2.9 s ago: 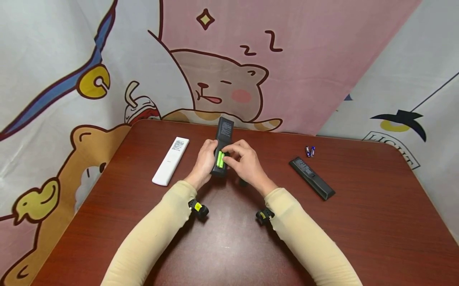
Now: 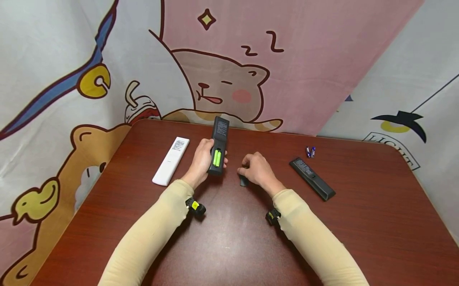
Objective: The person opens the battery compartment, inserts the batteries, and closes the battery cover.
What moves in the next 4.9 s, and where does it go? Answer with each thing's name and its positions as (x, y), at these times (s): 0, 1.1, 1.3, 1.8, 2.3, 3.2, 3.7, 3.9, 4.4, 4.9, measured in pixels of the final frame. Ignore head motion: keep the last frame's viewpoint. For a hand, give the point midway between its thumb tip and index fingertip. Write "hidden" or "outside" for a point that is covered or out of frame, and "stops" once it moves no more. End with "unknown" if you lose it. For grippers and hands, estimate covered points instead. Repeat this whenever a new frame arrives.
black battery cover: (244, 179) (244, 177) (243, 175) (241, 172) (239, 167) (234, 163) (230, 162) (229, 162) (227, 161) (224, 162)
right hand: (246, 168) (247, 169) (247, 167) (246, 161) (244, 156) (240, 153) (237, 152) (236, 152) (234, 152) (231, 153)

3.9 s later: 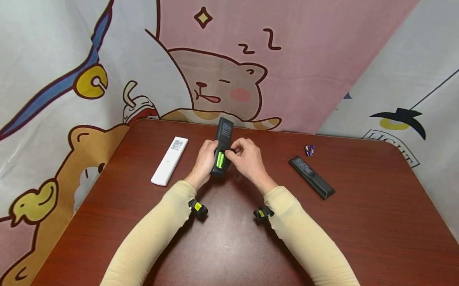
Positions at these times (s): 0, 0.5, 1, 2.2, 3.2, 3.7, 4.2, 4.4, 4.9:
black battery cover: (227, 161) (225, 160) (222, 161) (221, 162) (221, 162) (221, 162) (218, 163) (216, 163) (212, 163)
right hand: (235, 151) (232, 151) (229, 152) (227, 152) (227, 152) (234, 154) (244, 153) (249, 154) (262, 154)

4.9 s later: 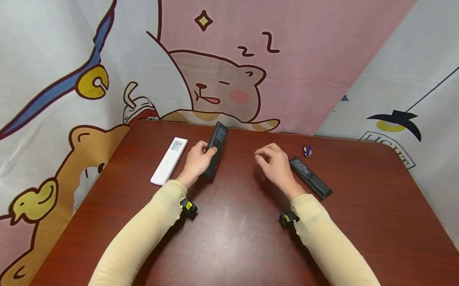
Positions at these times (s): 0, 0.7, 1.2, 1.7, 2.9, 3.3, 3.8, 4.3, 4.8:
black remote with rounded end: (214, 149) (210, 153) (209, 155) (207, 156) (203, 158) stops
black battery cover: (211, 164) (206, 166) (204, 168) (203, 169) (199, 169) (199, 170) hidden hidden hidden
black remote with square ends: (311, 177) (311, 177) (311, 177) (311, 177) (311, 176) (310, 177) (309, 176) (305, 172) (299, 168)
left hand: (219, 148) (214, 151) (211, 153) (210, 153) (203, 156) (203, 154) (206, 152) (210, 152) (218, 151)
right hand: (261, 155) (283, 160) (296, 163) (307, 166) (315, 175) (314, 177) (313, 176) (308, 174) (302, 170)

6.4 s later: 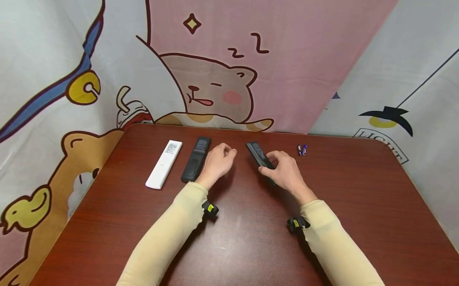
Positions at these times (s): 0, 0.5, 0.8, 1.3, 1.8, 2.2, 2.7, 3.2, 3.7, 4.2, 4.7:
black remote with square ends: (262, 161) (256, 160) (252, 158) (246, 157) (240, 156) (237, 156) stops
left hand: (238, 150) (246, 148) (246, 147) (247, 146) (244, 142) (241, 141) (241, 141) (243, 142) (242, 142) stops
right hand: (269, 163) (262, 161) (258, 159) (252, 158) (247, 157) (244, 158) (244, 158) (246, 156) (244, 157) (246, 156) (252, 155)

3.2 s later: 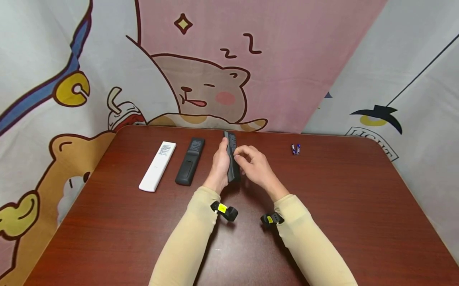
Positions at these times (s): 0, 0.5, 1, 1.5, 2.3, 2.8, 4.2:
black battery cover: (236, 167) (235, 167) (236, 165) (242, 165) (254, 168) (258, 170) (265, 178)
right hand: (240, 157) (238, 158) (241, 157) (246, 156) (256, 159) (262, 161) (269, 170)

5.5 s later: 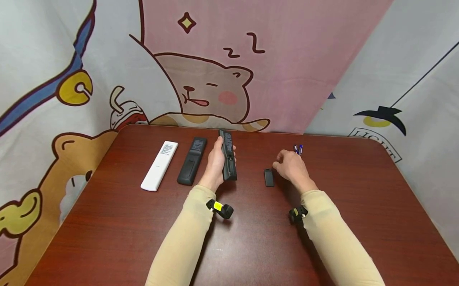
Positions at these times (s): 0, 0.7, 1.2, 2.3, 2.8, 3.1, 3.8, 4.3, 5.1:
blue battery: (296, 149) (295, 152) (294, 154) (290, 156) (289, 157) (289, 156) (287, 154) (284, 152) (277, 152)
right hand: (282, 162) (294, 153) (297, 153) (296, 155) (297, 159) (295, 156) (293, 154) (290, 151) (283, 152)

